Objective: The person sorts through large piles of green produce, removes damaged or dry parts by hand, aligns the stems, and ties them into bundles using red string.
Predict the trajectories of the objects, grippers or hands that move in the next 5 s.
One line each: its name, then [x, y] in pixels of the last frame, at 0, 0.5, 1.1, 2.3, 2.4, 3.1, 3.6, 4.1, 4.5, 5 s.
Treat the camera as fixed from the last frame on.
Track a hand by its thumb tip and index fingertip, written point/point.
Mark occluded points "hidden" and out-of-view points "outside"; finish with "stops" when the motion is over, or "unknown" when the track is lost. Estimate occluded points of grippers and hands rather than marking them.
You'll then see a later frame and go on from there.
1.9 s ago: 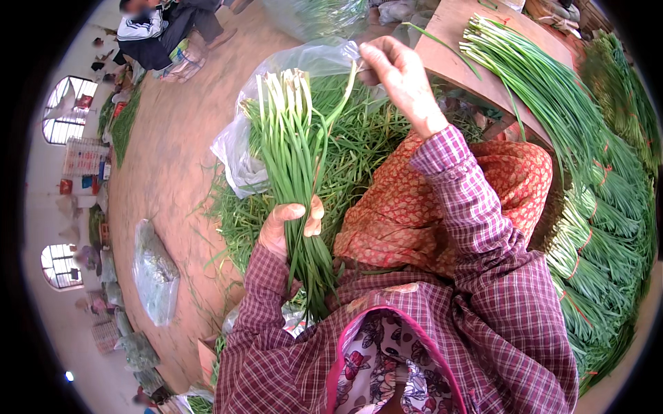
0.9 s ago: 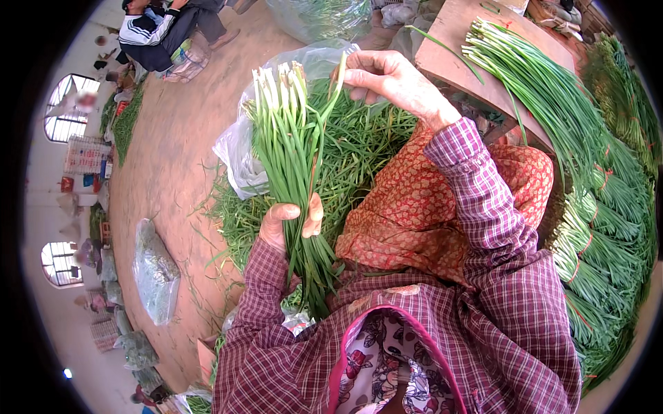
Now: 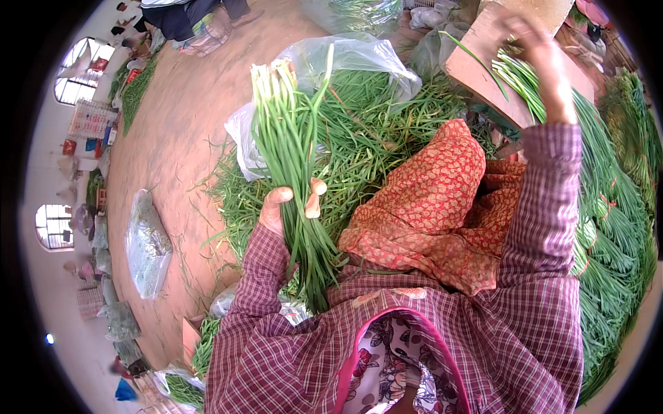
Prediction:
handful of green chives: [294, 168] [298, 169] [282, 173] [304, 164] [306, 164] [324, 165] [305, 171] [302, 168] [283, 180] [289, 177]
left hand: [283, 194]/[316, 178] [291, 202]/[322, 169] [275, 207]/[308, 154] [292, 208]/[336, 159] [298, 205]/[341, 168] [315, 200]/[327, 211] [297, 215]/[308, 221] [294, 208]/[309, 209] [276, 220]/[291, 209] [279, 224]/[297, 196]
right hand: [515, 19]/[508, 14] [350, 63]/[354, 52] [319, 100]/[311, 80] [316, 93]/[313, 77] [321, 89]/[320, 80] [377, 53]/[368, 58] [343, 87]/[339, 63] [397, 35]/[405, 25] [546, 7]/[549, 7] [329, 131]/[334, 121]

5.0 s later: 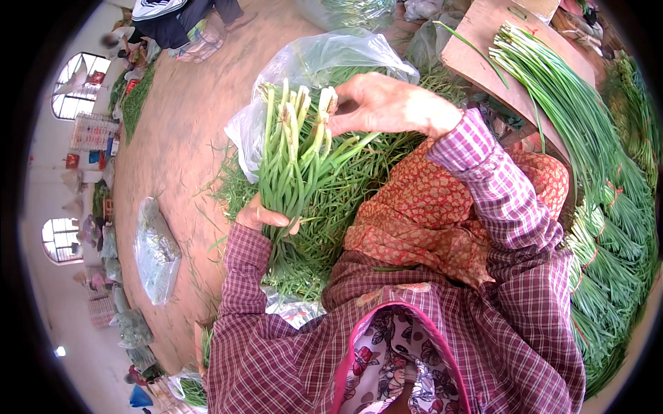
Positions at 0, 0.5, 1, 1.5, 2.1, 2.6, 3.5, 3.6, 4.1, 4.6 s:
handful of green chives: [290, 176] [294, 181] [304, 178] [317, 167] [297, 153] [396, 128] [390, 163] [371, 165] [286, 141] [221, 144]
small bunch of green chives: hidden hidden hidden hidden hidden hidden hidden [410, 152] [431, 113] [412, 106]
left hand: [282, 224]/[300, 195] [286, 220]/[299, 186] [294, 218]/[308, 184] [318, 204]/[325, 184] [302, 180]/[309, 165] [422, 166]/[413, 145] [377, 74]/[366, 44] [363, 73]/[356, 47] [196, 68]/[217, 55] [113, 101]/[124, 92]
right hand: [326, 128]/[331, 118] [361, 88]/[352, 61] [389, 42]/[380, 43] [390, 44]/[396, 20] [399, 78]/[405, 62] [380, 15]/[372, 10] [378, 42]/[355, 40] [377, 41]/[355, 38] outside outside

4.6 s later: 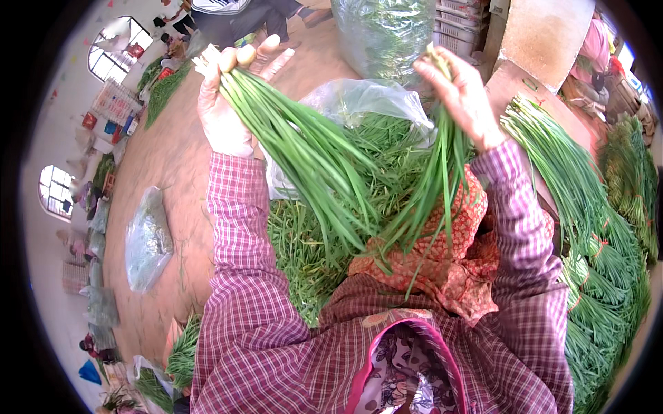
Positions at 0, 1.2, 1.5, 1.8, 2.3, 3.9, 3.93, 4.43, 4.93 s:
handful of green chives: [295, 145] [300, 118] [303, 131] [312, 142] [319, 153] [302, 164] [300, 169] [323, 172] [344, 196]
small bunch of green chives: [443, 155] [344, 200] [374, 186] [382, 174] [381, 180] [401, 176] [404, 179] hidden hidden
left hand: [213, 66]/[226, 64] [226, 66]/[242, 66] [237, 63]/[255, 67] [250, 61]/[267, 64] [260, 65]/[274, 64] [254, 85]/[265, 85] [248, 85]/[258, 84] [267, 81]/[295, 69] [313, 119]/[325, 104]
right hand: [421, 62]/[422, 59] [316, 174]/[306, 160] [331, 127]/[337, 115] [337, 109]/[348, 95] [332, 128]/[325, 110] [347, 140]/[353, 140] [353, 142]/[355, 142] [300, 65]/[300, 65] [287, 114]/[282, 103]

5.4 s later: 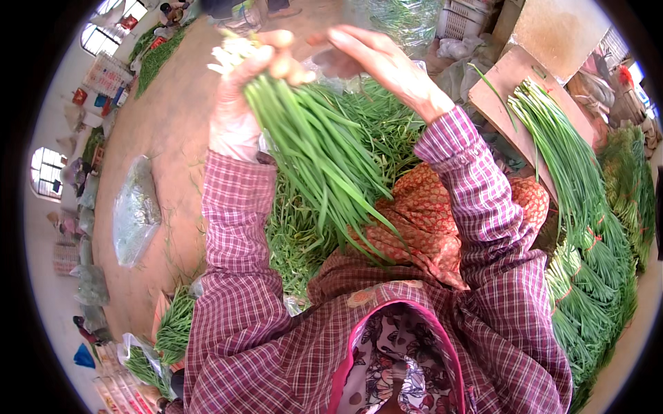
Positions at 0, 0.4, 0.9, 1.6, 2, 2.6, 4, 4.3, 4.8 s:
handful of green chives: [306, 145] [276, 114] [284, 110] [295, 114] [275, 129] [273, 106] [277, 128] [258, 126] [269, 123]
left hand: [261, 56]/[287, 37] [175, 58]/[187, 39] [226, 39]/[241, 23] [299, 53]/[315, 41] [239, 56]/[250, 42] [139, 61]/[138, 51] [199, 55]/[213, 42] [148, 84]/[151, 68] [124, 76]/[121, 71]
right hand: [338, 43]/[321, 46] [347, 86]/[354, 73] [326, 83]/[340, 73] [346, 63]/[355, 55] [439, 66]/[443, 64] [380, 88]/[380, 84] [477, 39]/[477, 34] [445, 130]/[447, 124] [361, 127]/[361, 118]

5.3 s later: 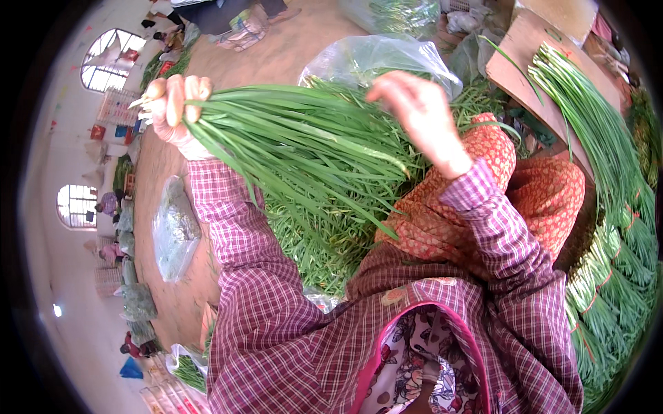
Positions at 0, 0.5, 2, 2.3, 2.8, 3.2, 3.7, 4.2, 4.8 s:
handful of green chives: [280, 135] [293, 122] hidden [610, 97] [593, 111] hidden hidden hidden hidden
large bundle of cleaned chives: [585, 114] [585, 114] [585, 114] [585, 114] [585, 114] [591, 135] [601, 143] [600, 141] [599, 132]
red string: hidden hidden hidden hidden [575, 65] [575, 65] [566, 153] [561, 134] [554, 113]
left hand: [165, 102]/[161, 91] [313, 67]/[326, 43] outside [538, 18]/[537, 7] [563, 134]/[600, 100] [561, 122]/[588, 90] [561, 117]/[585, 87] [559, 117]/[583, 88] [569, 72]/[571, 63]
right hand: [389, 83]/[382, 92] [355, 79]/[366, 76] unknown

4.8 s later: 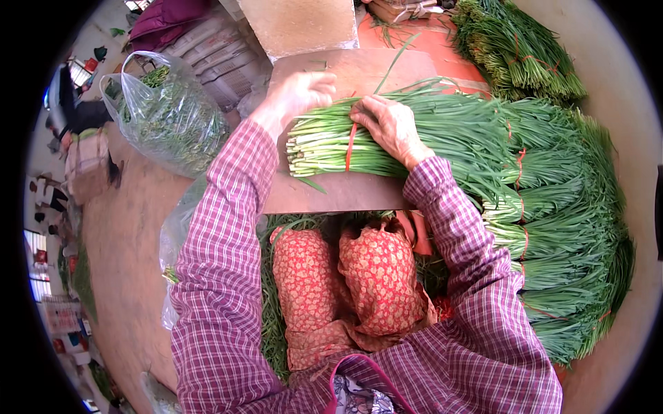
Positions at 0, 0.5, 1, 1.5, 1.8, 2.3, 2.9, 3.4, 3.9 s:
large bundle of cleaned chives: [399, 135] [416, 131] [406, 148] [412, 194] [391, 193] [407, 198] [407, 197] [409, 197] [414, 217]
red string: [351, 145] [367, 161] [370, 165] [378, 162] [368, 177] [363, 186] [367, 191] [371, 191] hidden
left hand: [330, 100]/[334, 79] [353, 93]/[348, 91] [363, 114]/[361, 111] [370, 162]/[365, 162] [357, 170]/[360, 166] [349, 172]/[354, 167] [352, 175]/[358, 166] [354, 184]/[359, 171] [390, 214]/[386, 179]
right hand: [356, 115]/[361, 111] [361, 122]/[365, 117] [361, 145]/[365, 143] [371, 182]/[375, 183] [356, 177]/[365, 168] [350, 184]/[365, 160] [355, 182]/[361, 155] [356, 179]/[362, 159] [387, 188]/[388, 185]

